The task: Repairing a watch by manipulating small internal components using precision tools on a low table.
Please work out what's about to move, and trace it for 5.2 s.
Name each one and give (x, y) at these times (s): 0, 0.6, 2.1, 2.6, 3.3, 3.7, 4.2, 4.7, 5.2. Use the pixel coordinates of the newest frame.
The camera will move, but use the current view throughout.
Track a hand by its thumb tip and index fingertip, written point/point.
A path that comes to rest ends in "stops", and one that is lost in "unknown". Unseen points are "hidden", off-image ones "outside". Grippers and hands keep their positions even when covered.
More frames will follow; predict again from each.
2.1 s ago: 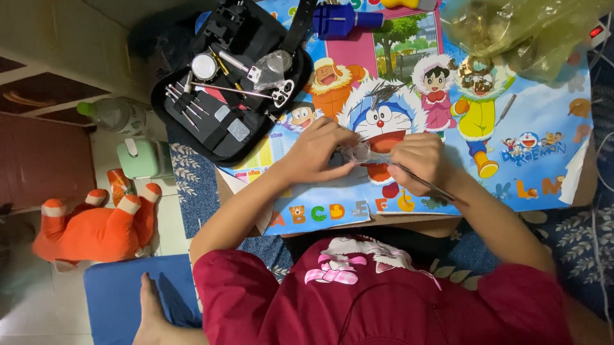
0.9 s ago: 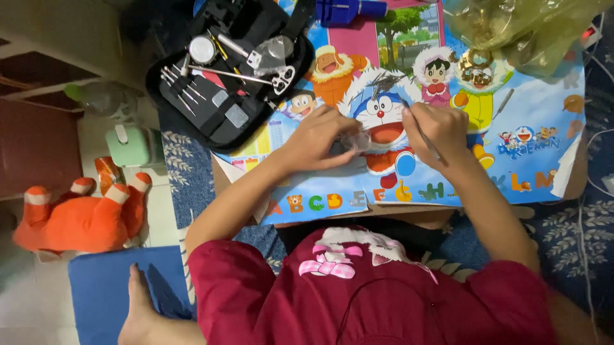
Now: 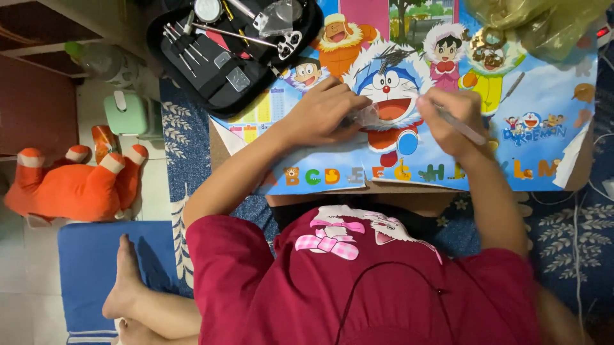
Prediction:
metal tweezers: (451, 120) (440, 93) (438, 123) (420, 125) (410, 141) (412, 136) (419, 139) (447, 92) (435, 93)
small clear plastic bag of watch pins: (366, 116) (363, 114) (366, 112) (353, 105) (352, 103) (356, 107) (360, 112) stops
left hand: (362, 121)/(369, 100) (361, 117)/(369, 100) (362, 117)/(372, 98) (355, 113)/(360, 88) (355, 106)/(357, 80) (358, 115)/(363, 82) (358, 121)/(365, 85) (364, 126)/(370, 91) (365, 126)/(371, 95)
right hand: (421, 94)/(434, 121) (424, 77)/(444, 90) (409, 95)/(424, 111) (398, 104)/(413, 121) (388, 118)/(405, 131) (392, 119)/(411, 135) (391, 121)/(413, 136) (429, 69)/(448, 91) (423, 73)/(439, 96)

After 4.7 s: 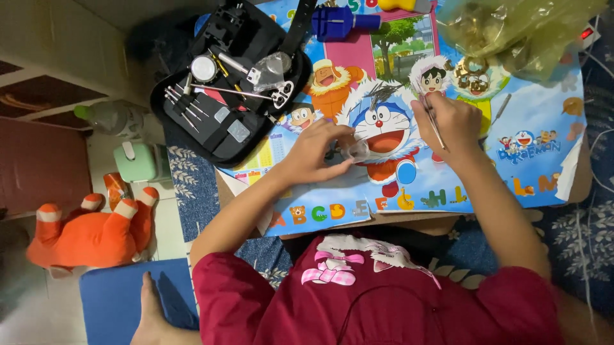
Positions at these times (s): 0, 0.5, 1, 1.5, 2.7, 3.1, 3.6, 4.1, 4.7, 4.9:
metal tweezers: (431, 118) (421, 118) (423, 124) (423, 151) (404, 158) stops
left hand: (355, 162)/(356, 129) (356, 162)/(357, 133) (354, 161)/(356, 131) (348, 157)/(348, 130) (350, 159)/(353, 142) stops
right hand: (410, 99)/(432, 117) (406, 102)/(425, 121) (407, 105)/(421, 124) (401, 147)/(410, 172) (377, 152)/(396, 175) stops

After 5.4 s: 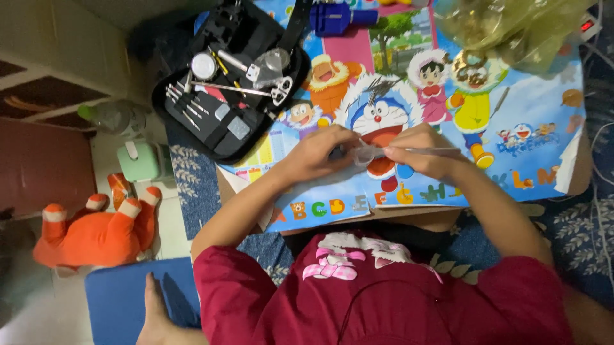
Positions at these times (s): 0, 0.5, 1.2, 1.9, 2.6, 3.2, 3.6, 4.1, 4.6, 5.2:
metal tweezers: (418, 150) (413, 148) (394, 144) (432, 92) (433, 111) (440, 72) (444, 56) (425, 57) (397, 48) (419, 38)
small clear plastic bag of watch pins: (362, 153) (356, 153) (360, 152) (349, 146) (340, 143) (341, 135) (344, 137) (348, 141) stops
left hand: (351, 155)/(359, 138) (356, 160)/(367, 127) (361, 152)/(370, 133) (355, 144)/(347, 139) (348, 151)/(339, 124) (352, 140)/(334, 118) (355, 143)/(340, 116) (357, 145)/(346, 118) (355, 144)/(347, 117) (357, 149)/(350, 115)
right hand: (389, 146)/(414, 166) (387, 144)/(408, 166) (367, 146)/(388, 156) (414, 88)/(411, 101) (419, 97)/(432, 116) (420, 77)/(437, 72) (421, 66)/(444, 65) (409, 68)/(422, 65) (389, 62)/(399, 54) (399, 53)/(412, 53)

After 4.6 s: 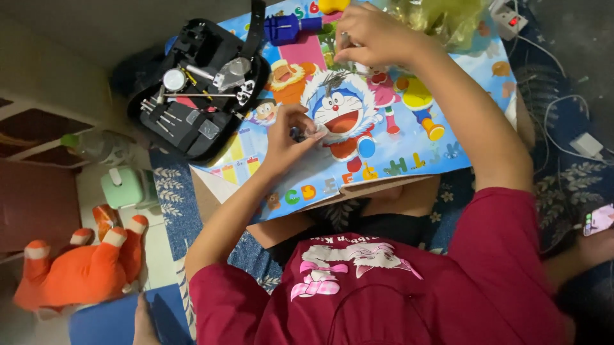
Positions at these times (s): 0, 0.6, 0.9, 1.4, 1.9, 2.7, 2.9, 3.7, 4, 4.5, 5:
metal tweezers: (343, 44) (359, 31) (346, 54) (369, 40) (352, 60) (390, 146) (386, 152) (381, 156) (419, 142) (400, 71) (358, 75)
small clear plastic bag of watch pins: (310, 132) (313, 132) (313, 132) (315, 135) (322, 136) hidden hidden (349, 144) (347, 140) (341, 137) (344, 141)
left hand: (319, 135)/(307, 110) (322, 139)/(309, 108) (319, 141)/(310, 108) (322, 143)/(314, 114) (325, 152)/(319, 112) (391, 127)/(392, 126) (413, 144)/(431, 126) (417, 61)/(422, 83) (371, 61)/(354, 102) (312, 110)/(313, 138) (345, 144)/(347, 109)
right hand: (339, 57)/(346, 49) (344, 46)/(355, 45) (336, 61)/(353, 56) (350, 53)/(364, 54) (341, 67)/(347, 63) (362, 130)/(363, 130) (356, 135)/(362, 130) (351, 149)/(361, 151) (405, 129)/(394, 136) (379, 75)/(389, 68) (341, 78)/(368, 79)

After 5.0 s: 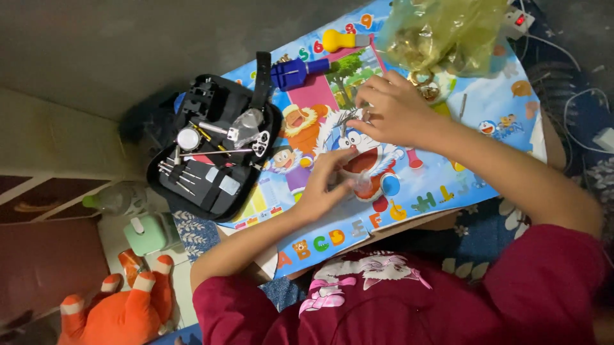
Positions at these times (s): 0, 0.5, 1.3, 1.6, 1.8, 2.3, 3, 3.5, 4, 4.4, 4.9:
metal tweezers: (363, 116) (394, 108) (426, 201) (409, 193) (405, 184) (403, 181) (388, 181) (387, 183) (386, 188) (385, 192) (390, 194)
small clear plastic bag of watch pins: (355, 181) (351, 178) (371, 190) (372, 185) (371, 182) (368, 187) (365, 186) stops
left hand: (356, 184)/(355, 149) (358, 188)/(359, 155) (376, 199)/(376, 164) (376, 190)/(371, 151) (378, 193)/(369, 149) (362, 203)/(359, 173) (368, 198)/(357, 181) (360, 190)/(352, 184) (356, 189)/(351, 183) (358, 189)/(356, 186) (359, 191)/(360, 182)
right hand: (346, 120)/(373, 119) (365, 112)/(376, 114) (397, 186)/(390, 182) (382, 180)/(379, 177) (378, 174)/(378, 169) (375, 178)/(372, 172) (362, 184)/(362, 173) (360, 184)/(362, 172) (357, 185)/(366, 182) (359, 184)/(374, 191) (364, 186)/(374, 195)

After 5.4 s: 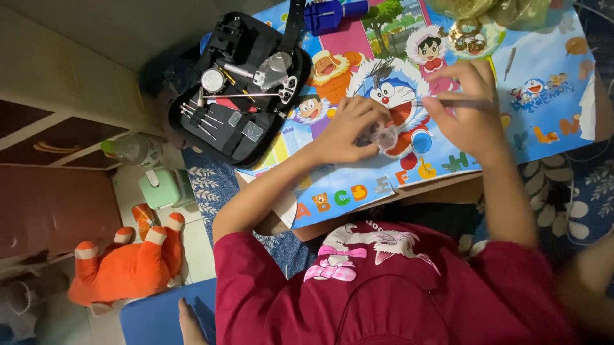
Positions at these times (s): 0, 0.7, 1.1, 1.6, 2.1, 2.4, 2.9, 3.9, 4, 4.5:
metal tweezers: (451, 103) (408, 51) (407, 58) (417, 66) (418, 66) (433, 57) (412, 79) (428, 61) (427, 62) (422, 64)
small clear plastic bag of watch pins: (383, 136) (367, 116) (364, 115) (357, 113) (355, 111) stops
left hand: (375, 150)/(381, 130) (373, 128)/(379, 113) (369, 126)/(374, 110) (364, 122)/(370, 110) (360, 122)/(366, 107) (362, 118)/(366, 105) (364, 122)/(365, 103) (360, 121)/(361, 109) stops
right hand: (427, 98)/(432, 108) (394, 56)/(400, 43) (394, 64)/(401, 51) (395, 70)/(402, 75) (397, 68)/(408, 82) (404, 63)/(400, 57) (385, 84)/(377, 85) (406, 66)/(410, 71) (403, 65)/(409, 74) (401, 71)/(407, 53)

